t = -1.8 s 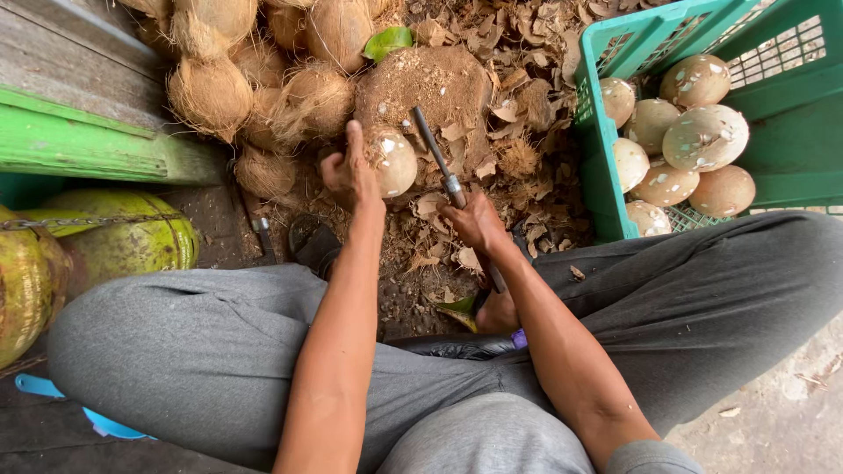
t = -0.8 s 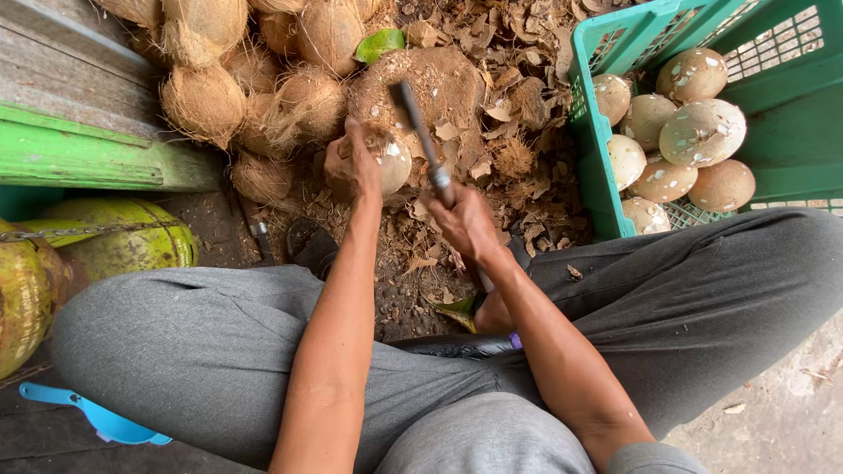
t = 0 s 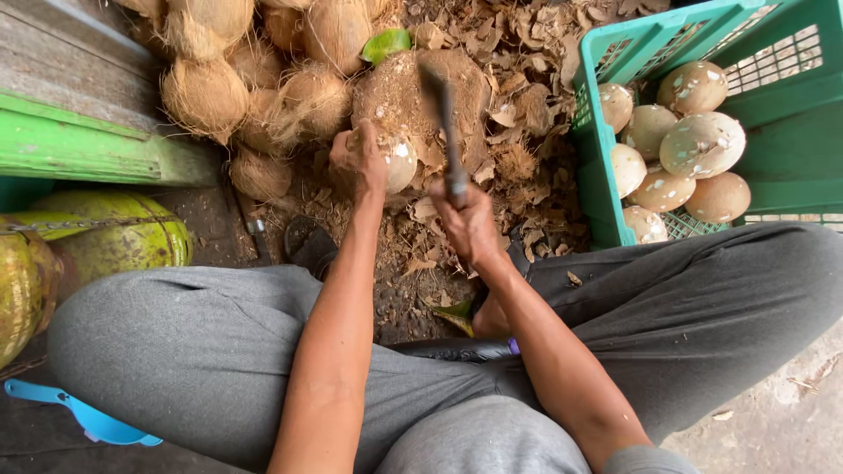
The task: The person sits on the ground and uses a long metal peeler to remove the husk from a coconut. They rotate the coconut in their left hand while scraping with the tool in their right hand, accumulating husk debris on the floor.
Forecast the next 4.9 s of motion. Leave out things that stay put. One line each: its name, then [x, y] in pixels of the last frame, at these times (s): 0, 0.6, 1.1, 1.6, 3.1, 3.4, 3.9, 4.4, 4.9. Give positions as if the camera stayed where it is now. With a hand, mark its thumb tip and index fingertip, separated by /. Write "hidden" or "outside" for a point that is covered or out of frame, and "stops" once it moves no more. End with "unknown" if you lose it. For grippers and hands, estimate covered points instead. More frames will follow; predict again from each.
pale shaved coconut: [386, 162] [385, 169] [379, 157] [380, 161] [375, 159] [369, 153] [376, 164] [376, 153] [385, 149]
long metal blade with wooden handle: [456, 180] [446, 193] [451, 174] [435, 184] [459, 160] [431, 181] [443, 176] [511, 146] [448, 172]
left hand: [363, 123]/[368, 139] [360, 118]/[359, 141] [362, 115]/[357, 127] [362, 118]/[357, 132] [354, 119]/[346, 138] [348, 118]/[345, 135] [369, 137]/[324, 142] [368, 117]/[349, 113] [368, 113]/[373, 114]
right hand: [436, 190]/[440, 208] [431, 207]/[443, 219] [432, 187]/[436, 204] [423, 198]/[435, 218] [432, 182]/[439, 202] [420, 210]/[428, 225] [426, 204]/[441, 215] [489, 161]/[498, 182] [435, 191]/[443, 206]

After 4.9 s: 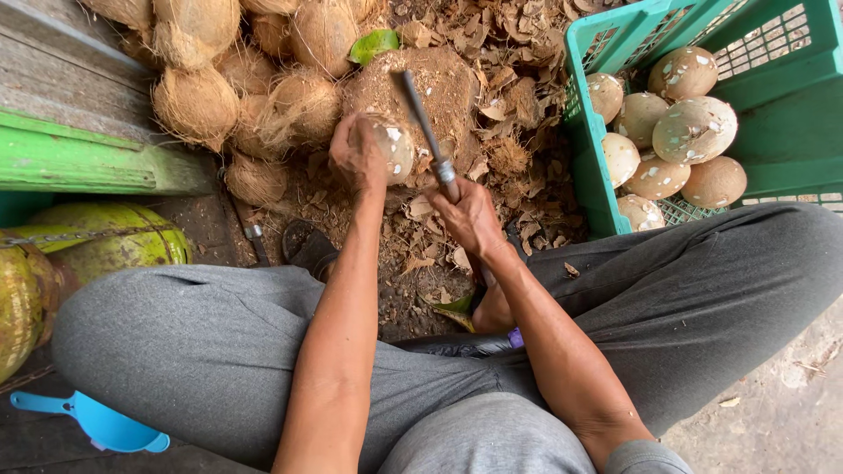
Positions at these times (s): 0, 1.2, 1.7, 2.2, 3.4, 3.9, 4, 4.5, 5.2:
pale shaved coconut: [382, 150] [387, 149] [387, 137] [382, 154] [384, 163] [383, 154] [377, 167] [380, 168] [383, 162]
long metal blade with wooden handle: [444, 170] [436, 175] [455, 145] [439, 169] [435, 183] [442, 171] [445, 176] [436, 190] [443, 177]
left hand: [364, 116]/[370, 117] [372, 118]/[377, 119] [378, 123]/[376, 120] [365, 130]/[364, 123] [368, 125]/[367, 126] [367, 125]/[357, 131] [356, 125]/[351, 137] [351, 137]/[354, 152] [355, 136]/[358, 142]
right hand: [432, 189]/[441, 203] [428, 190]/[438, 208] [437, 179]/[451, 197] [428, 199]/[447, 216] [424, 197]/[433, 213] [432, 208]/[449, 219] [432, 197]/[452, 210] [421, 216]/[441, 228] [430, 214]/[436, 219]

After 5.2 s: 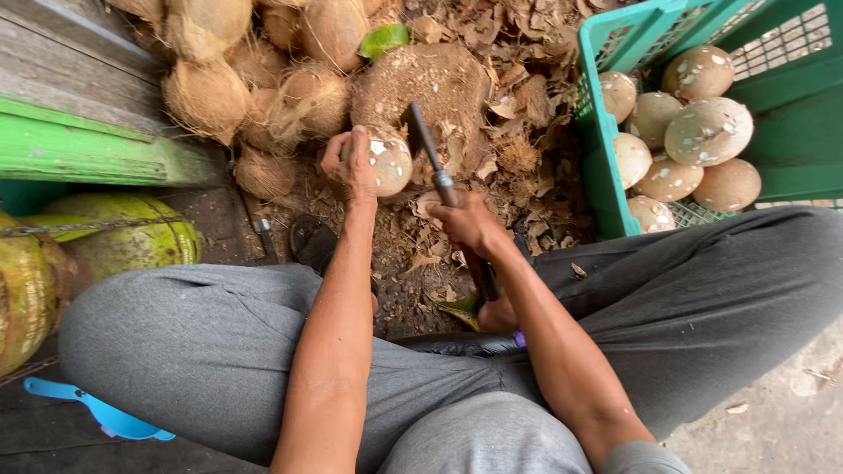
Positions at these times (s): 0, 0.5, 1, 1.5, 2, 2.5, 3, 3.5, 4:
pale shaved coconut: [381, 162] [376, 162] [379, 161] [373, 154] [381, 151] [385, 150] [386, 144] [380, 144] [381, 150]
long metal blade with wooden handle: [441, 178] [439, 180] [438, 177] [434, 178] [425, 187] [437, 181] [436, 182] [440, 172] [442, 176]
left hand: [352, 136]/[355, 142] [355, 119]/[359, 131] [351, 124]/[358, 150] [368, 115]/[357, 117] [363, 111]/[368, 126] [367, 108]/[371, 128] [371, 110]/[373, 123] [366, 112]/[369, 124] [361, 114]/[367, 128]
right hand: [428, 215]/[434, 220] [427, 198]/[428, 205] [423, 204]/[435, 217] [421, 198]/[442, 218] [416, 200]/[426, 210] [427, 193]/[439, 210] [432, 194]/[439, 210] [433, 202]/[439, 209] [425, 198]/[444, 216]

